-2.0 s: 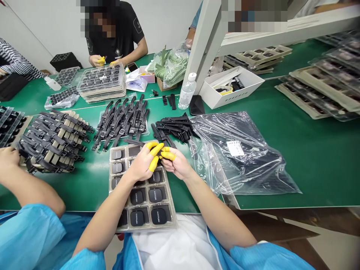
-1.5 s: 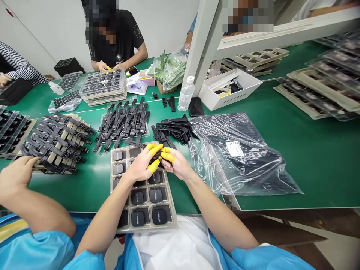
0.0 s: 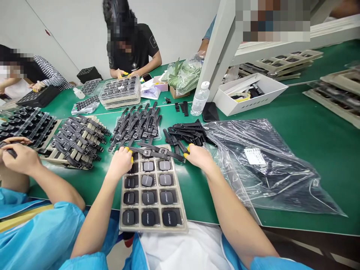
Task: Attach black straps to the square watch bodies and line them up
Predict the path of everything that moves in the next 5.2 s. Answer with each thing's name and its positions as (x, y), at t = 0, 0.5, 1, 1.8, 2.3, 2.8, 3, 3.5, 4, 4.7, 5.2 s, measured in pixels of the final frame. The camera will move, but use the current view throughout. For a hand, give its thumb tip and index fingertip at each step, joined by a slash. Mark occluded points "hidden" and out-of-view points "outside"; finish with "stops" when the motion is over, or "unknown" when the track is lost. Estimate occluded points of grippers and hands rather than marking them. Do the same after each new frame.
square black watch body: hidden (143, 148) (163, 155) (161, 155) (163, 156) (163, 156) (163, 156) (158, 150) (162, 149) (166, 152) (166, 155)
black watch strap: (184, 149) (206, 132) (168, 154) (164, 157) (166, 160) (167, 161) (167, 160) (175, 160) (170, 164) (169, 159) (169, 161)
left hand: (131, 157)/(131, 157) (147, 150)/(147, 147) (164, 157)/(168, 149) (160, 157)/(168, 148) (163, 161)/(168, 151) (161, 161)/(167, 153) (161, 159)/(168, 153) (159, 150)/(157, 146) (160, 150)/(160, 142) (162, 157)/(170, 146) (162, 158)/(169, 150)
right hand: (187, 154)/(188, 153) (203, 131)/(208, 130) (165, 155)/(166, 157) (165, 155)/(166, 159) (164, 155)/(169, 159) (163, 155)/(168, 159) (163, 155)/(167, 159) (164, 153)/(164, 160) (165, 154)/(167, 155) (166, 154)/(169, 156) (164, 156)/(166, 157)

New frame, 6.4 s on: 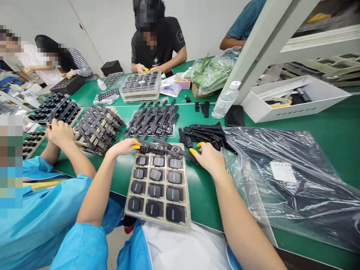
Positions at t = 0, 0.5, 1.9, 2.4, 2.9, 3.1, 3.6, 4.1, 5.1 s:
square black watch body: (175, 163) (175, 163) (176, 148) (176, 151) (177, 150) (178, 151) (176, 152) (173, 148) (175, 151)
black watch strap: hidden (197, 150) (185, 162) (184, 161) (181, 156) (181, 157) (183, 160) (187, 162) (178, 167)
left hand: (139, 147)/(139, 149) (138, 144)/(139, 145) (174, 150)/(181, 141) (172, 151)/(183, 145) (175, 153)/(183, 143) (175, 153)/(183, 146) (174, 152)/(183, 147) (177, 149)/(175, 144) (170, 153)/(183, 145)
right hand: (194, 150)/(198, 148) (197, 153)/(200, 152) (181, 153)/(179, 156) (179, 152)/(179, 156) (180, 150)/(182, 156) (180, 149)/(182, 156) (179, 151)/(180, 157) (180, 149)/(178, 156) (176, 156)/(178, 158)

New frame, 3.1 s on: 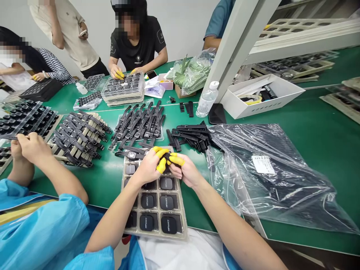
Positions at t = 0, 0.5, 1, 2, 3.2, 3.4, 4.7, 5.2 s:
square black watch body: (166, 157) (165, 158) (161, 154) (164, 157) (167, 162) (168, 158) (165, 166) (165, 166)
black watch strap: (170, 162) (173, 165) (177, 167) (169, 173) (176, 164) (176, 159) (179, 171) (179, 171)
left hand: (164, 160)/(171, 151) (163, 159)/(171, 153) (165, 156)/(163, 150) (158, 159)/(171, 150) (170, 166)/(173, 152) (168, 164)/(171, 148) (147, 172)/(147, 169) (149, 170)/(147, 169)
right hand: (168, 156)/(171, 162) (167, 158)/(170, 163) (168, 156)/(167, 163) (165, 164)/(168, 164) (166, 165)/(172, 168) (161, 166)/(166, 167) (181, 152)/(181, 144) (185, 149)/(183, 147)

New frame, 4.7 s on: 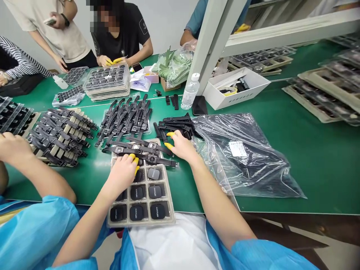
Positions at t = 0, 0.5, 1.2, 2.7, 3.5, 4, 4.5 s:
square black watch body: (138, 161) (138, 160) (138, 146) (148, 154) (149, 154) (148, 153) (131, 146)
black watch strap: (167, 138) (169, 139) (180, 140) (161, 166) (163, 165) (164, 165) (152, 158)
left hand: (135, 166)/(136, 163) (137, 163)/(135, 163) (140, 150)/(139, 145) (144, 157)/(155, 146) (147, 158)/(153, 147) (148, 157)/(151, 145) (129, 144)/(128, 142)
right hand: (168, 144)/(168, 137) (171, 141)/(170, 139) (179, 134)/(175, 133) (150, 158)/(151, 163) (151, 154)/(152, 160) (153, 153)/(153, 157) (149, 155)/(149, 164)

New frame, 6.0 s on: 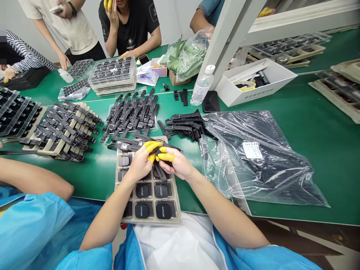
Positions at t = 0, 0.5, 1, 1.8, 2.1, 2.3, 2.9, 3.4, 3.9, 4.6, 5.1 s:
square black watch body: (156, 151) (158, 152) (158, 152) (150, 147) (146, 151) (142, 149) (141, 152) (139, 153) (139, 158) (142, 158) (142, 158)
black watch strap: (160, 171) (162, 166) (161, 164) (162, 153) (156, 155) (153, 154) (153, 157) (150, 156) (150, 161) (154, 162) (154, 162)
left hand: (151, 154)/(162, 143) (156, 156)/(163, 144) (155, 156)/(163, 146) (140, 149)/(142, 136) (134, 152)/(138, 143) (125, 153)/(130, 149) (122, 155)/(126, 152) (120, 156)/(125, 153) (126, 155)/(131, 156) (122, 160)/(125, 160) (123, 164)/(124, 163)
right hand: (157, 156)/(159, 157) (159, 153)/(162, 155) (158, 155)/(161, 156) (156, 154)/(155, 152) (157, 153)/(154, 149) (153, 158)/(151, 150) (153, 167)/(150, 154) (152, 160)/(149, 155) (155, 160)/(155, 159) (174, 138)/(171, 135) (170, 139)/(170, 134)

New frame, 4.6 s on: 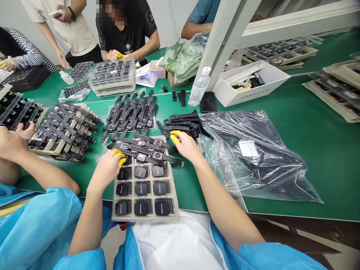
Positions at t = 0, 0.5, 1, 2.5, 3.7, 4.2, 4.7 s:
square black watch body: (124, 160) (124, 160) (123, 159) (168, 164) (146, 148) (153, 151) (151, 154)
black watch strap: (167, 133) (168, 135) (203, 124) (179, 144) (176, 137) (165, 163) (163, 164)
left hand: (122, 160)/(125, 159) (122, 164)/(124, 162) (118, 161)/(120, 162) (172, 168)/(175, 163) (150, 149)/(148, 146) (150, 156)/(158, 145) (148, 156)/(158, 145)
right hand: (172, 138)/(169, 135) (168, 139)/(169, 134) (202, 123)/(203, 122) (185, 140)/(173, 143) (178, 133)/(172, 138) (156, 154)/(156, 159) (154, 158)/(154, 162)

